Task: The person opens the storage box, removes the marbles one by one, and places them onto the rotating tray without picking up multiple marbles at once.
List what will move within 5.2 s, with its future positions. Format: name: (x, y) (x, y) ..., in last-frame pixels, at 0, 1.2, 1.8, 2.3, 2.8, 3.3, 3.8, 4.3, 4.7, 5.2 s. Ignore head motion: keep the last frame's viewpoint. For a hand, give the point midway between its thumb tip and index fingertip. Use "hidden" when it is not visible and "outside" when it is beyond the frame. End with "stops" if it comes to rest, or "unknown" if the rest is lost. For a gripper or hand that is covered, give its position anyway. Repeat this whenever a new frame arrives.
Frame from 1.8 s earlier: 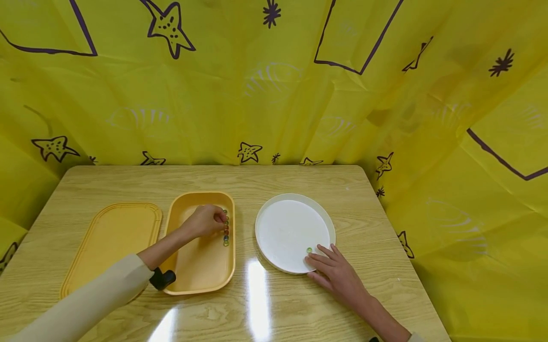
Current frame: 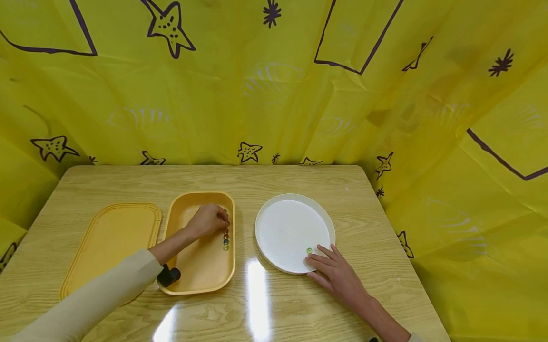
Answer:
green glass marble: (229, 223) (243, 202) (274, 204) (291, 212) (299, 220) (296, 220) (294, 223) (294, 228) stops
left hand: (232, 224) (245, 204) (277, 207) (295, 213) (302, 222) (298, 223) (297, 226) stops

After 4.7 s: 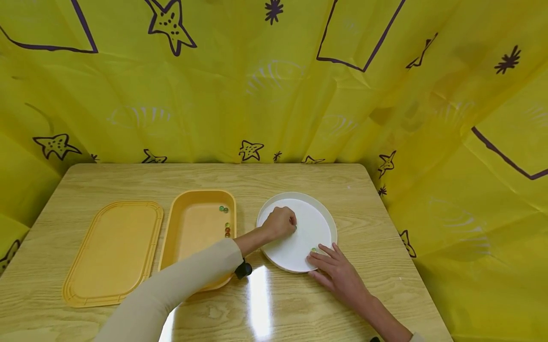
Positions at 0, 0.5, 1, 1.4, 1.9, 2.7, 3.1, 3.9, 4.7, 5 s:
left hand: (297, 228) (298, 227) (300, 216) (289, 209) (258, 205) (231, 213) (231, 218) (235, 224) (233, 226) (232, 219)

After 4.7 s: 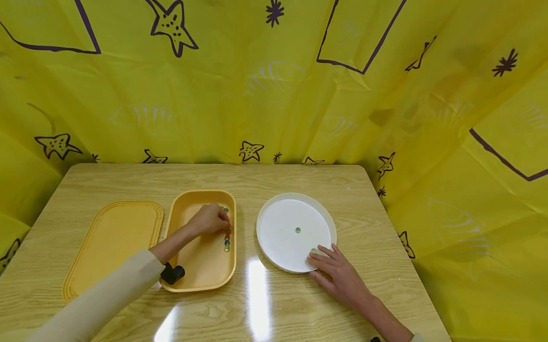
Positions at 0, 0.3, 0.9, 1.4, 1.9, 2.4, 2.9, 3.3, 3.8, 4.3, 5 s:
yellow-green glass marble: (228, 226) (228, 218) (228, 203) (248, 205) (270, 206) (290, 208) (300, 211) (301, 216) (299, 220) stops
left hand: (233, 227) (232, 219) (233, 203) (252, 206) (274, 207) (294, 209) (304, 212) (305, 216) (303, 220) (300, 220) (299, 223)

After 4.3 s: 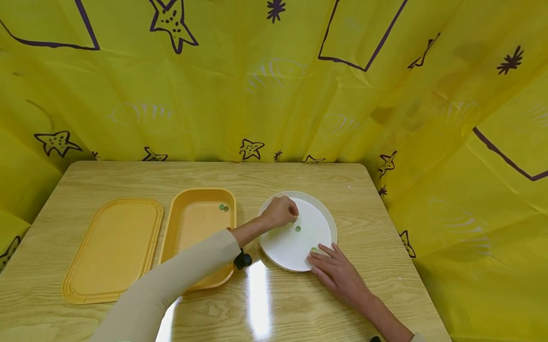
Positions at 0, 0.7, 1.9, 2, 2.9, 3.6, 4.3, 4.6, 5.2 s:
left hand: (300, 219) (299, 221) (296, 221) (296, 221) (293, 212) (251, 208) (233, 220) (231, 223) (232, 228)

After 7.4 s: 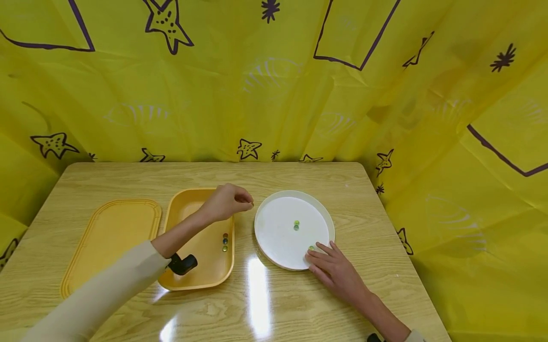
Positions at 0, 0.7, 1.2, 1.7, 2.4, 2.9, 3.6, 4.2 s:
red glass marble: (252, 205) (281, 212) (294, 217) (295, 219) (292, 221) stops
left hand: (256, 207) (285, 215) (298, 219) (298, 220) (296, 221) (293, 222) (293, 222) (288, 208)

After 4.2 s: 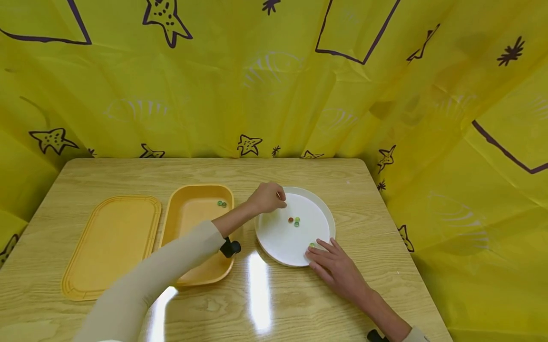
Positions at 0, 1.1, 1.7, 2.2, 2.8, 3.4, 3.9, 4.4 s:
brown glass marble: hidden (226, 232) (226, 232) (226, 232) (225, 231) (225, 215) (226, 199) (249, 194)
left hand: (289, 204) (234, 207) (231, 225) (230, 232) (231, 234) (228, 217) (231, 198) (253, 195)

